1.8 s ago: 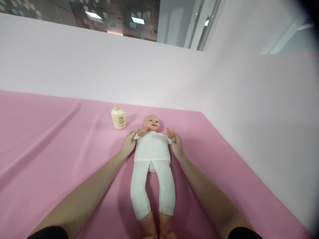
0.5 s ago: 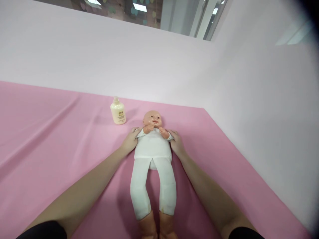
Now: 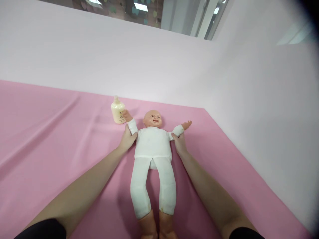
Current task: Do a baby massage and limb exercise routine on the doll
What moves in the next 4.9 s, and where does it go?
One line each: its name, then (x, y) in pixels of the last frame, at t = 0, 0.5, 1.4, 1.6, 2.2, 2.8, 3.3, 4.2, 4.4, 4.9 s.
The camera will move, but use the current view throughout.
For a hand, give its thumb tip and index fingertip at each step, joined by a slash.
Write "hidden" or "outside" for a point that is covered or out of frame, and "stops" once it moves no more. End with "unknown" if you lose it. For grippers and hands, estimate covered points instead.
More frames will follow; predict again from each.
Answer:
left hand: (137, 132)/(134, 125) (138, 133)/(140, 124) (137, 130)/(137, 120) (141, 134)/(148, 128) (131, 126)/(124, 116) (140, 134)/(144, 126) (135, 128)/(130, 118) (142, 135)/(147, 127) (142, 134)/(145, 126) (127, 124)/(125, 121)
right hand: (173, 133)/(176, 127) (173, 134)/(174, 125) (173, 133)/(177, 123) (167, 138)/(161, 130) (179, 130)/(188, 122) (166, 137)/(165, 127) (174, 133)/(183, 122) (169, 139)/(163, 129) (169, 137)/(168, 126) (180, 132)/(187, 125)

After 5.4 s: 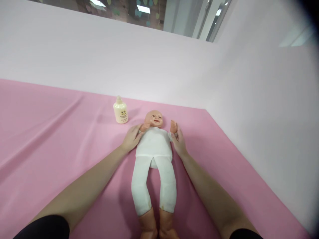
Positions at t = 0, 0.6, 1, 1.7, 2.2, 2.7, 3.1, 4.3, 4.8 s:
left hand: (143, 133)/(144, 124) (134, 126)/(135, 117) (134, 126)/(135, 118) (141, 131)/(143, 123) (127, 124)/(123, 116) (144, 134)/(148, 126) (132, 126)/(130, 117) (131, 126)/(123, 118) (139, 130)/(138, 120)
right hand: (172, 133)/(175, 122) (177, 131)/(178, 122) (175, 133)/(178, 123) (170, 136)/(168, 125) (183, 132)/(189, 123) (170, 139)/(163, 130) (178, 133)/(182, 123) (178, 134)/(185, 123) (173, 136)/(175, 124)

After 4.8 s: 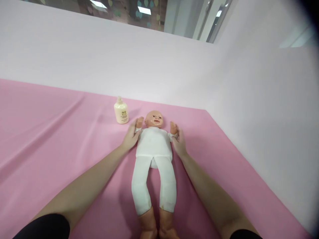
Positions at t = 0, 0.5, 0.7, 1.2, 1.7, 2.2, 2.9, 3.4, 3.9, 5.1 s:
left hand: (140, 130)/(138, 120) (130, 126)/(123, 119) (126, 126)/(121, 121) (143, 133)/(146, 125) (125, 124)/(122, 120) (136, 128)/(137, 119) (140, 132)/(142, 122) (140, 132)/(143, 122) (140, 132)/(145, 125) (143, 134)/(145, 126)
right hand: (173, 137)/(175, 125) (181, 134)/(187, 125) (184, 134)/(189, 127) (170, 140)/(165, 130) (182, 134)/(187, 126) (175, 133)/(178, 123) (171, 136)/(170, 126) (171, 137)/(168, 127) (170, 138)/(167, 128) (168, 138)/(166, 128)

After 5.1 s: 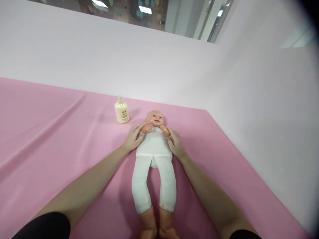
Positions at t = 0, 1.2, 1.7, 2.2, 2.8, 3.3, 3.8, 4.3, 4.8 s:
left hand: (143, 134)/(145, 125) (124, 125)/(123, 119) (124, 126)/(123, 119) (126, 126)/(124, 119) (126, 126)/(126, 119) (133, 125)/(131, 116) (144, 132)/(145, 124) stops
right hand: (169, 138)/(167, 127) (187, 133)/(191, 125) (186, 132)/(191, 125) (185, 134)/(189, 127) (184, 134)/(188, 126) (179, 132)/(181, 124) (169, 137)/(166, 129) stops

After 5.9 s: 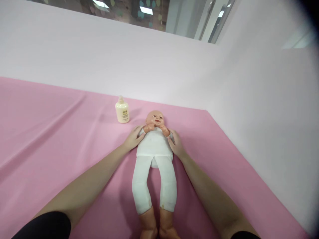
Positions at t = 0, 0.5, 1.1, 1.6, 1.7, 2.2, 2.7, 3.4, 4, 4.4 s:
left hand: (145, 133)/(146, 125) (145, 133)/(146, 126) (144, 132)/(145, 124) (122, 125)/(122, 122) (121, 124)/(122, 122) (132, 125)/(123, 117) (136, 128)/(129, 115) (138, 133)/(142, 121) (135, 127)/(126, 118) unknown
right hand: (169, 137)/(167, 128) (168, 137)/(166, 129) (170, 136)/(169, 128) (187, 133)/(188, 126) (187, 133)/(189, 127) (179, 132)/(186, 123) (173, 133)/(177, 122) (172, 137)/(169, 127) (177, 132)/(185, 126) (177, 133)/(185, 125)

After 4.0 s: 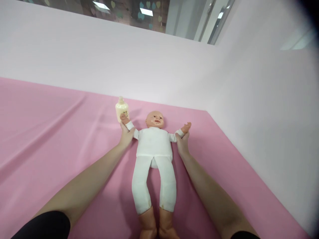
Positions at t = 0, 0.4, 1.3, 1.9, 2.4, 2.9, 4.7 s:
right hand: (177, 133)/(185, 126) (177, 133)/(185, 126) (171, 140)/(166, 130) (181, 134)/(190, 129) (181, 134)/(190, 128) (171, 137)/(172, 126) (183, 132)/(186, 123)

